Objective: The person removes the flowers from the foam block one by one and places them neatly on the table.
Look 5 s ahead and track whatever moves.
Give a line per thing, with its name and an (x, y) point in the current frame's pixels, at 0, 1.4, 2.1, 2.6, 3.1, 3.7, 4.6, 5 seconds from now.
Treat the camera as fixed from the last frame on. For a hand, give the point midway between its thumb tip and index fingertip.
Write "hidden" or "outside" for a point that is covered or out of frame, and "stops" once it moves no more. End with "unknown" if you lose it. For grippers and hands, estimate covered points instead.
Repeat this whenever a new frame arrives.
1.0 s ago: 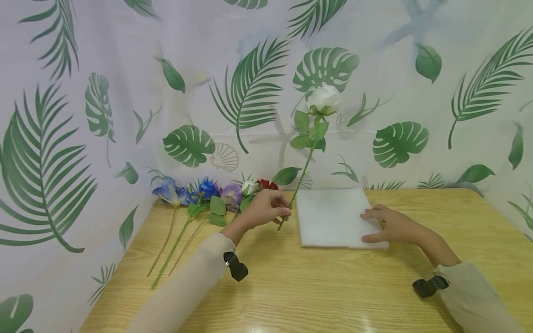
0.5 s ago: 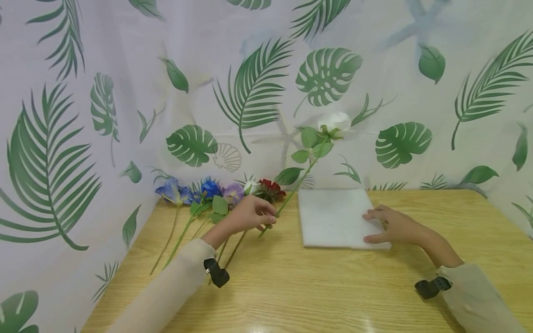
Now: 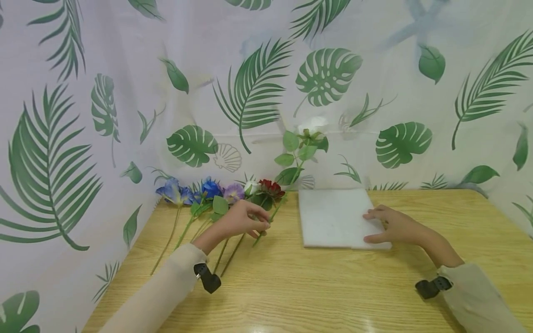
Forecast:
white rose with leafy green stem: (294, 178) (280, 200) (280, 208) (278, 214) (277, 219) stops
left hand: (278, 219) (268, 238) (266, 242) (264, 246) stops

